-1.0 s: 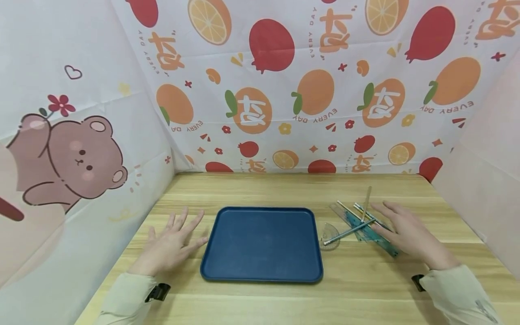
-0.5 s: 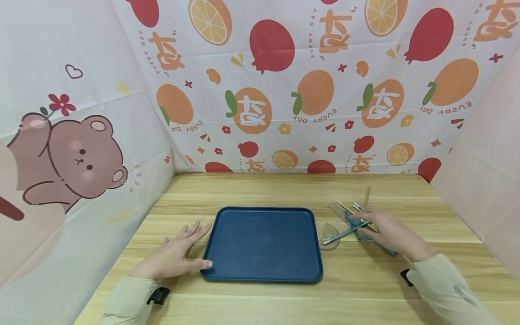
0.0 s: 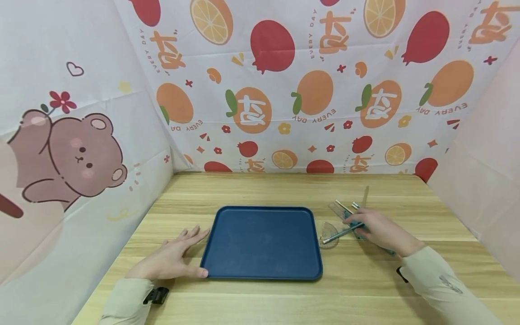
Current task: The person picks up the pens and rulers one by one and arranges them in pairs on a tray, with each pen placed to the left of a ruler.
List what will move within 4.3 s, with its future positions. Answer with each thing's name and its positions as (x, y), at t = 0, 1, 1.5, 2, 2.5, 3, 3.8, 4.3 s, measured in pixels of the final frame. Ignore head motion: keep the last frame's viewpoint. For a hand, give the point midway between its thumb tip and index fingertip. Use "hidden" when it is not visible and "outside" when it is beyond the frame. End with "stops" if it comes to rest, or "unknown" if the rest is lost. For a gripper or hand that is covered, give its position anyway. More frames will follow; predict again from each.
teal pencil: (348, 231) (347, 230) (346, 232) (345, 233) (348, 232) (354, 229) (358, 236) (349, 232)

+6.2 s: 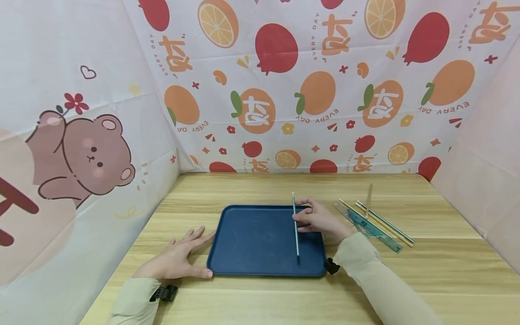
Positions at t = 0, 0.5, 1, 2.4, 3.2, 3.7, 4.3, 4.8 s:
teal pencil: (296, 224) (278, 226) (264, 226) (232, 236) (224, 238) stops
right hand: (281, 211) (262, 212) (247, 213) (216, 224) (209, 225) (206, 227) (209, 228) (212, 232)

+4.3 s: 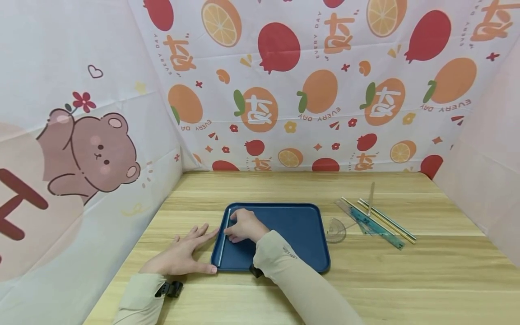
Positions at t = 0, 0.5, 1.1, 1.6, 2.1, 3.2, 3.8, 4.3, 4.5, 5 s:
right hand: (213, 226) (216, 229) (222, 228) (229, 225) (240, 222) (271, 218) (287, 216) (304, 213) (312, 213) (318, 215)

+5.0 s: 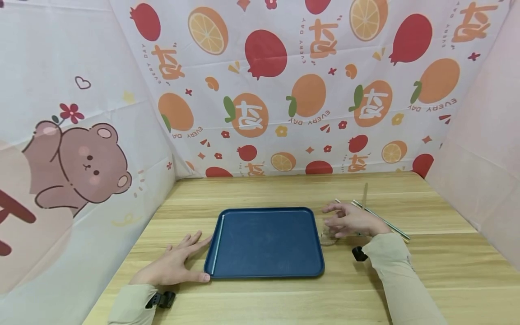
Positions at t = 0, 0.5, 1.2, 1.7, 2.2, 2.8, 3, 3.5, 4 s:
right hand: (311, 217) (313, 221) (316, 228) (316, 229) (314, 226) (313, 227) (312, 226) (312, 226) (312, 221)

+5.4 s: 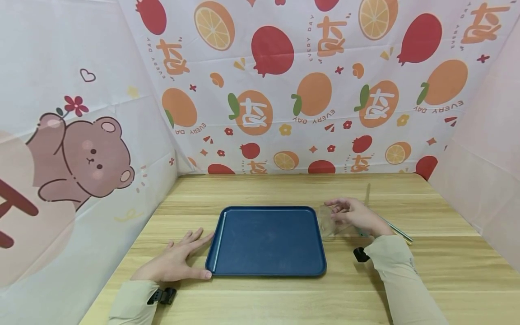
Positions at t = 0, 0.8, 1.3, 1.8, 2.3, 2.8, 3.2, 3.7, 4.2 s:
clear plastic protractor: (328, 221) (327, 220) (324, 219) (319, 218) (310, 219) (301, 218) (292, 219) (280, 221) (268, 224)
right hand: (315, 211) (315, 209) (313, 208) (309, 208) (300, 209) (290, 209) (282, 208) (269, 212) (257, 214)

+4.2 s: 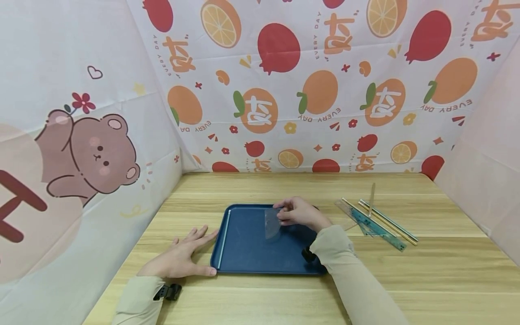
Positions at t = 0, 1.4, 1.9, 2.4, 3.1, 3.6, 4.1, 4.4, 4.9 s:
clear plastic protractor: (273, 223) (241, 233) (237, 234) stops
right hand: (262, 213) (231, 223) (228, 226) (225, 227) (228, 225) (235, 221) (247, 214) (259, 209) (280, 204)

